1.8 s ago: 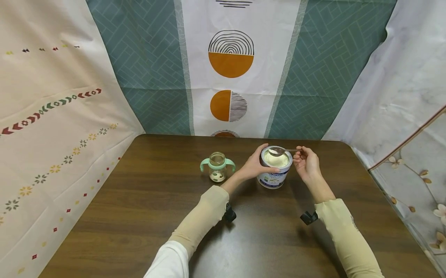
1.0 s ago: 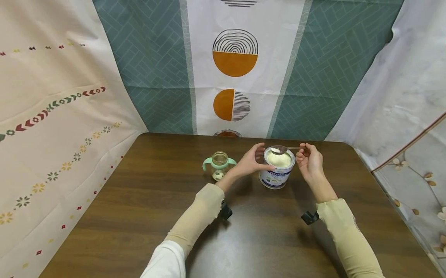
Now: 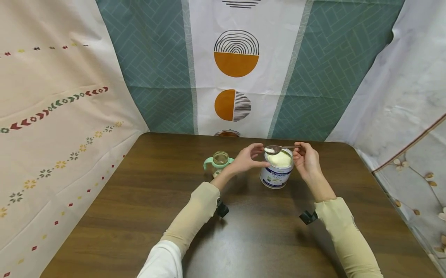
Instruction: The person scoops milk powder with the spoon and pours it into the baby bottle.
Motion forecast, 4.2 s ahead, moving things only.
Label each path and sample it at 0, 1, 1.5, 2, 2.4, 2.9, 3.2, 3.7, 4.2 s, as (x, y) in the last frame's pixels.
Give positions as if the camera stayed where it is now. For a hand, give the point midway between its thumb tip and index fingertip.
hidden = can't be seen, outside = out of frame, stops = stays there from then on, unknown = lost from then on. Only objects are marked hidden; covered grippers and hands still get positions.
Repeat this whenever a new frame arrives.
metal spoon: (278, 149) (268, 147) (263, 147) (260, 147) (254, 146) (248, 148) (245, 147) (242, 148) (239, 148)
left hand: (264, 155) (260, 153) (256, 153) (251, 151) (244, 149) (234, 147) (230, 147) (224, 150) (221, 152)
right hand: (297, 143) (286, 141) (282, 141) (277, 141) (272, 141) (265, 143) (261, 142) (258, 142) (256, 143)

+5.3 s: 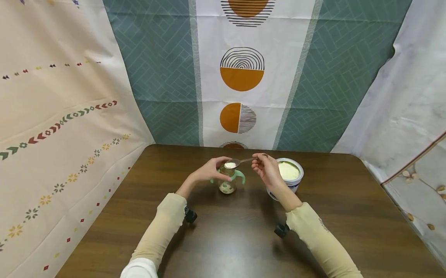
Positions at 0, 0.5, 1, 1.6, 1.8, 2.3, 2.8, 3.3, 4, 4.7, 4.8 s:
metal spoon: (238, 162) (237, 162) (234, 167) (233, 169) (233, 168) (235, 166) (238, 161) (239, 161) (244, 157) (255, 153) (257, 152)
left hand: (230, 170) (231, 171) (232, 172) (233, 173) (233, 172) (233, 172) (233, 172) (232, 172) (232, 163) (233, 158) (233, 158)
right hand: (253, 155) (249, 155) (239, 163) (236, 173) (238, 170) (242, 165) (251, 157) (254, 155) (262, 151) (274, 149) (276, 148)

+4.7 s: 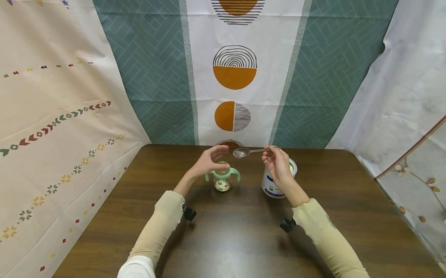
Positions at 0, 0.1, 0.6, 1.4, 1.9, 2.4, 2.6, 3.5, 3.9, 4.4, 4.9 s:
metal spoon: (247, 151) (250, 150) (259, 148) (270, 149) (280, 152) (284, 157) (284, 158) (283, 161) (280, 162) stops
left hand: (226, 157) (226, 156) (230, 155) (235, 157) (239, 157) (246, 159) (249, 161) (259, 168) (261, 168) (267, 169) (272, 169)
right hand: (266, 147) (269, 146) (278, 145) (289, 144) (298, 145) (302, 147) (302, 147) (289, 154) (283, 160) stops

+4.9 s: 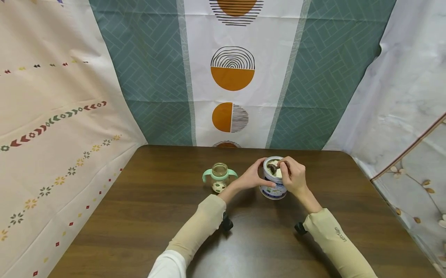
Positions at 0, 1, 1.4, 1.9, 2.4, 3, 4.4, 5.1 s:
metal spoon: (277, 166) (281, 163) (285, 161) (286, 160) (284, 159) (282, 157) (267, 154) (261, 154)
left hand: (270, 171) (273, 171) (273, 171) (273, 171) (272, 170) (268, 165) (254, 159) (249, 157)
right hand: (279, 164) (298, 156) (302, 157) (302, 158) (301, 154) (301, 151) (285, 146) (278, 147)

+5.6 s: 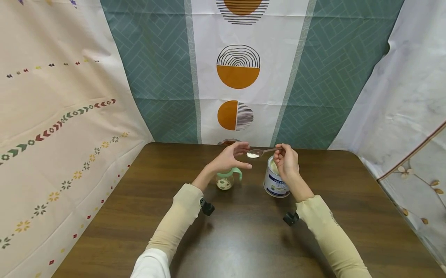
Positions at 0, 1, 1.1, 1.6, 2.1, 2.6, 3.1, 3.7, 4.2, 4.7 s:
metal spoon: (261, 152) (250, 154) (249, 153) (242, 155) (235, 159) (230, 163) (230, 167) (232, 162) (235, 159) (242, 155)
left hand: (248, 155) (234, 158) (233, 158) (230, 162) (230, 166) (231, 167) (231, 168) (230, 164) (232, 159) (236, 156)
right hand: (278, 145) (266, 147) (265, 147) (257, 149) (249, 152) (237, 157) (233, 173) (242, 158) (250, 152) (259, 148)

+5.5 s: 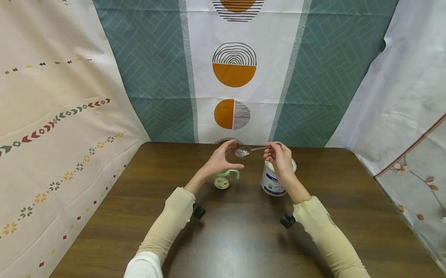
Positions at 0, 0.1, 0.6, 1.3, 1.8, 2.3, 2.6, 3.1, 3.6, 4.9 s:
metal spoon: (249, 151) (250, 151) (255, 150) (263, 151) (269, 152) (274, 153) (275, 154) (280, 157) (282, 157) (282, 163)
left hand: (238, 153) (239, 154) (243, 153) (252, 156) (256, 158) (259, 159) (261, 160) (265, 163) (268, 167) (273, 167)
right hand: (268, 144) (269, 144) (273, 144) (281, 145) (287, 146) (291, 147) (292, 147) (297, 147) (299, 147) (284, 159)

